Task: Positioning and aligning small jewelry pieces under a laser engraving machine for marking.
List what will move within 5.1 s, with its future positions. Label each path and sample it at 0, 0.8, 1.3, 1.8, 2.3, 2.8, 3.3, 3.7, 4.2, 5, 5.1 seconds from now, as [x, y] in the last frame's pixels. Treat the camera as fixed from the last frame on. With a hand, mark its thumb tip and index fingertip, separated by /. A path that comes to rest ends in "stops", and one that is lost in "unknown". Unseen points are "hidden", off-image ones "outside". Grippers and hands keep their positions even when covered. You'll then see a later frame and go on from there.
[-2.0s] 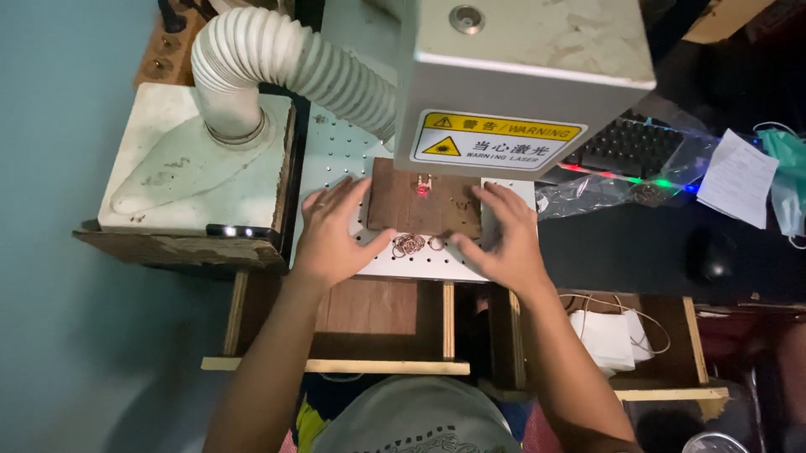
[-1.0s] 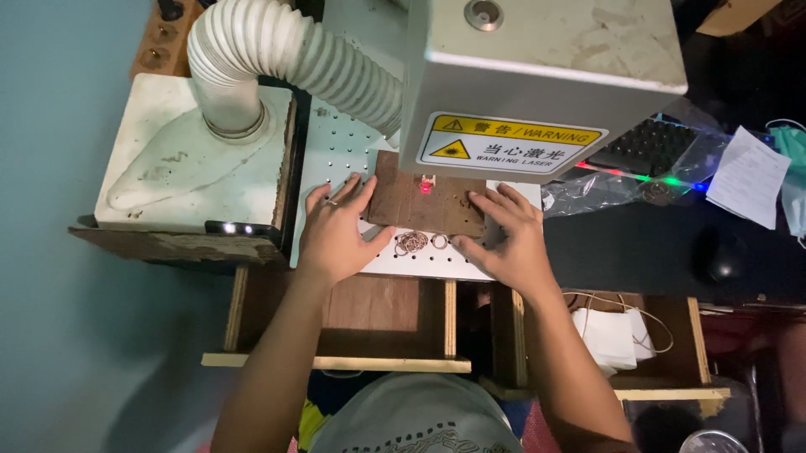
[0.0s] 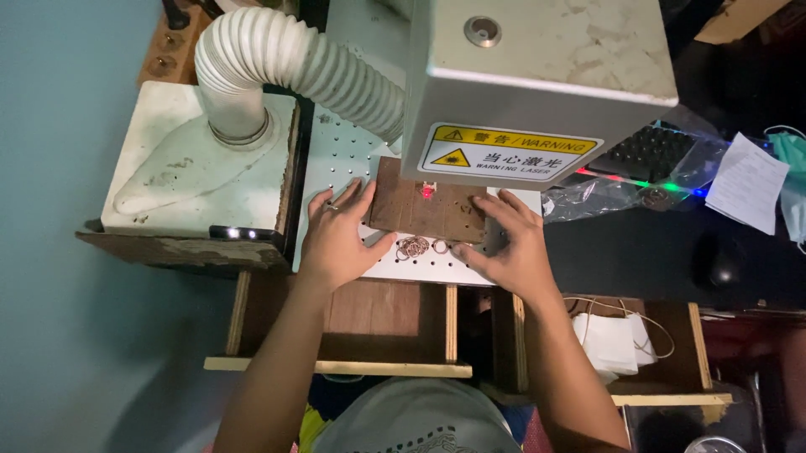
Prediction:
small rose-gold ring: [440, 247] [440, 247] [440, 247] [441, 245] [457, 245] [439, 241] [451, 228] [458, 216] [440, 220] [429, 191] [429, 192]
left hand: [395, 235]/[373, 183] [391, 236]/[377, 180] [390, 235]/[384, 194] [392, 236]/[384, 194] [386, 224]/[382, 211] [438, 252]/[437, 250] [414, 224]/[414, 226] [422, 219]/[426, 203] [431, 226]/[434, 224] [419, 198]/[419, 190] [417, 195]/[419, 191]
right hand: [457, 250]/[476, 199] [447, 194]/[449, 182] [459, 167]/[463, 152] [445, 255]/[443, 252] [469, 249]/[461, 249] [444, 237]/[441, 229] [454, 225]/[458, 220] [457, 211]/[457, 199] [445, 226]/[447, 219] [442, 194]/[447, 192] [442, 196]/[449, 194]

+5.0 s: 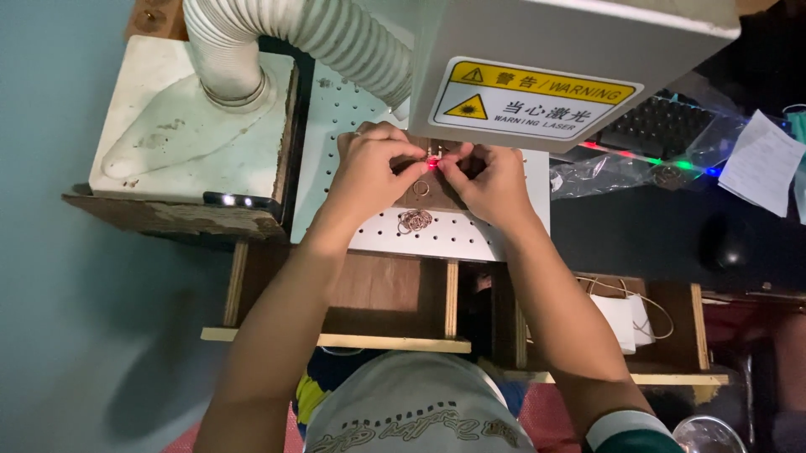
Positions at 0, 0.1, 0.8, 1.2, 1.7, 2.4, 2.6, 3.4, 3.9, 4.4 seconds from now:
left hand: [423, 168]/[423, 159] [421, 165]/[423, 161] [405, 176]/[404, 155] [395, 210]/[377, 154] [396, 212]/[377, 156] [397, 214]/[376, 159] [399, 212]/[377, 159] [393, 222]/[372, 156] [391, 211]/[372, 157] [398, 198]/[394, 185]
right hand: [447, 165]/[452, 163] [447, 166]/[455, 164] [466, 171]/[481, 158] [462, 224]/[483, 170] [467, 218]/[480, 166] [466, 218]/[479, 168] [467, 218]/[480, 169] [472, 222]/[486, 167] [488, 182]/[491, 149] [443, 171]/[440, 164]

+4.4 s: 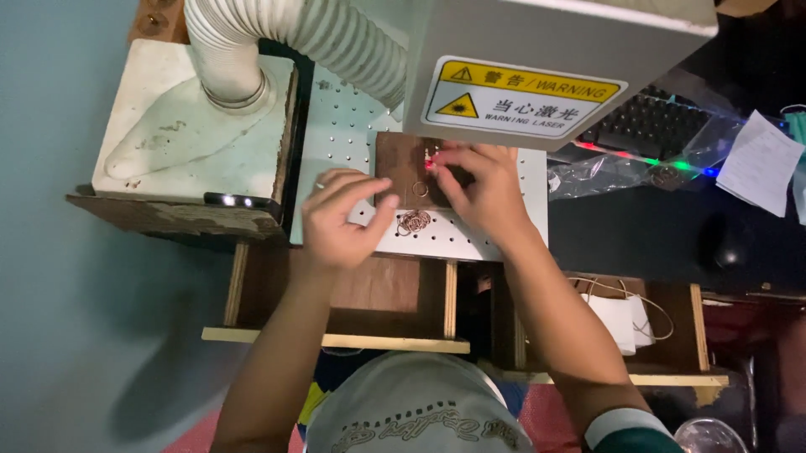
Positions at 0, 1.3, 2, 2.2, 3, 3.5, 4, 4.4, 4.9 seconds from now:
small rose-gold ring: [431, 161] [459, 267] hidden hidden hidden hidden hidden hidden hidden
small rose-gold ring: [421, 189] [421, 189] [424, 191] [426, 192] [438, 195] [432, 163] stops
left hand: [396, 198]/[392, 186] [451, 258]/[454, 252] [422, 196]/[420, 193] [422, 192]/[417, 194] [426, 191]/[431, 187] [419, 170]/[421, 155] [423, 167]/[425, 161] stops
right hand: [441, 171]/[438, 165] [473, 263]/[531, 255] [465, 129]/[475, 120] [460, 150]/[462, 138] [440, 198]/[444, 199] [446, 168]/[445, 162] [444, 169]/[444, 162] [441, 167]/[442, 159] [437, 167]/[436, 159]

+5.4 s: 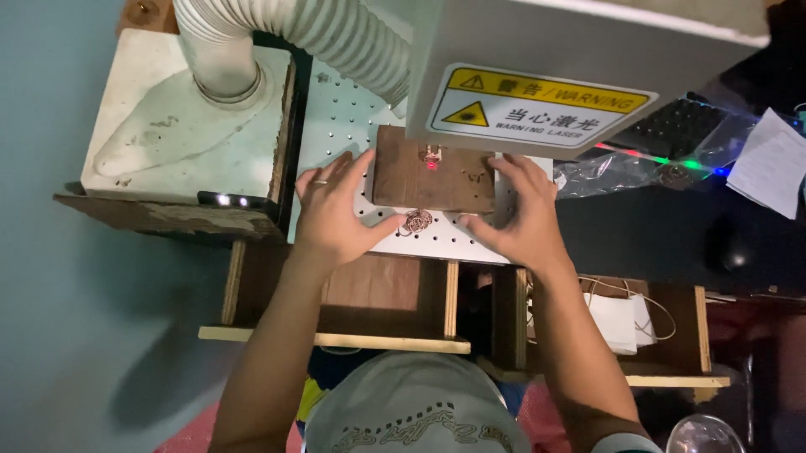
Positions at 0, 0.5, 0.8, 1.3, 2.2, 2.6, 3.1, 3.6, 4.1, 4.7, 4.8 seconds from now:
left hand: [399, 220]/[369, 150] [397, 211]/[374, 156] [396, 212]/[374, 156] [395, 213]/[374, 158] [396, 212]/[375, 157] [397, 214]/[375, 158] [397, 216]/[371, 158] [398, 211]/[373, 159] [390, 209]/[388, 197] [429, 226]/[423, 232] [429, 227]/[425, 230]
right hand: [464, 224]/[492, 163] [468, 221]/[483, 170] [468, 221]/[483, 172] [468, 221]/[484, 173] [467, 221]/[482, 172] [467, 221]/[482, 171] [470, 224]/[485, 171] [482, 199]/[498, 158] [445, 157]/[445, 149] [489, 136]/[486, 117] [483, 141]/[486, 119]

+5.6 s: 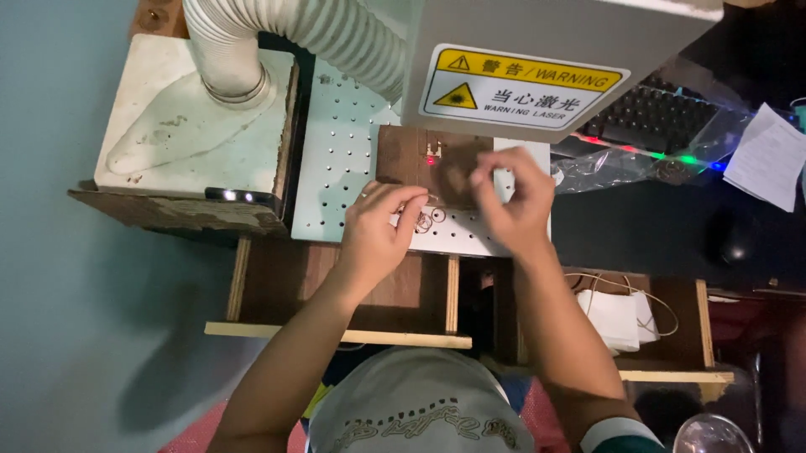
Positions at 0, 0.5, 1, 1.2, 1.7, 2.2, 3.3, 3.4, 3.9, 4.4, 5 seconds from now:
small rose-gold ring: [432, 198] [434, 188] [432, 158] stops
left hand: [424, 198]/[427, 193] [425, 190]/[428, 186] [422, 161]/[426, 152] [424, 162]/[425, 156] [422, 159]/[425, 157] [423, 164]/[420, 147] [392, 206]/[376, 152] stops
right hand: [473, 170]/[477, 165] [439, 191]/[443, 190] [441, 164]/[450, 161] [442, 164]/[449, 159] [441, 159]/[439, 152] [440, 162]/[447, 148] [463, 216]/[480, 167] [463, 217]/[480, 167] [464, 217]/[480, 167] [466, 219]/[485, 167] [473, 164]/[474, 143]

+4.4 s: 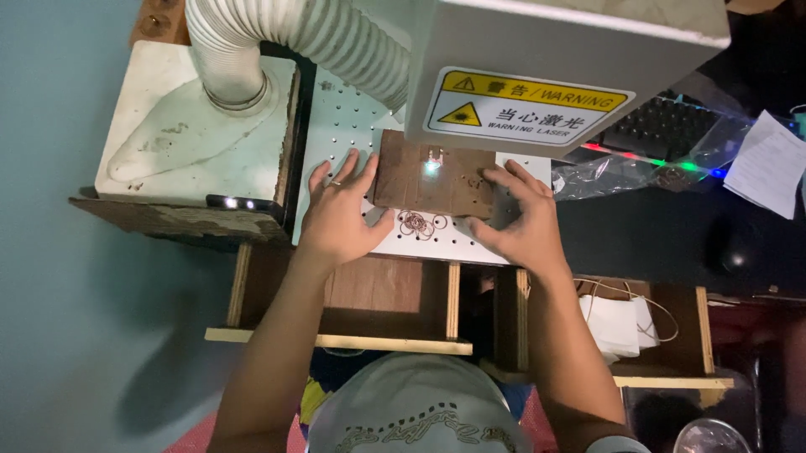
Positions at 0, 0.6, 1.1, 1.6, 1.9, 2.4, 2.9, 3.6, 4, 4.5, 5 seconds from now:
small rose-gold ring: [432, 165] [432, 165] [450, 143] hidden hidden hidden hidden hidden hidden hidden hidden
small rose-gold ring: [440, 221] [440, 221] [440, 221] [440, 221] [441, 222] [456, 233] [440, 223] [437, 164] stops
left hand: [393, 213]/[376, 154] [392, 214]/[376, 156] [394, 215]/[378, 159] [395, 214]/[379, 159] [392, 214]/[380, 161] [454, 251]/[455, 232] [431, 219]/[432, 221] [417, 175]/[416, 155] [427, 166]/[428, 163] [425, 168]/[426, 165] [391, 212]/[372, 158]
right hand: [468, 226]/[487, 174] [475, 171]/[476, 150] [460, 138]/[461, 127] [442, 223]/[438, 218] [451, 227]/[448, 225] [453, 239]/[457, 242] [442, 225]/[445, 230] [448, 167]/[454, 162] [448, 167]/[460, 163] [447, 169]/[454, 161] [469, 225]/[483, 174]

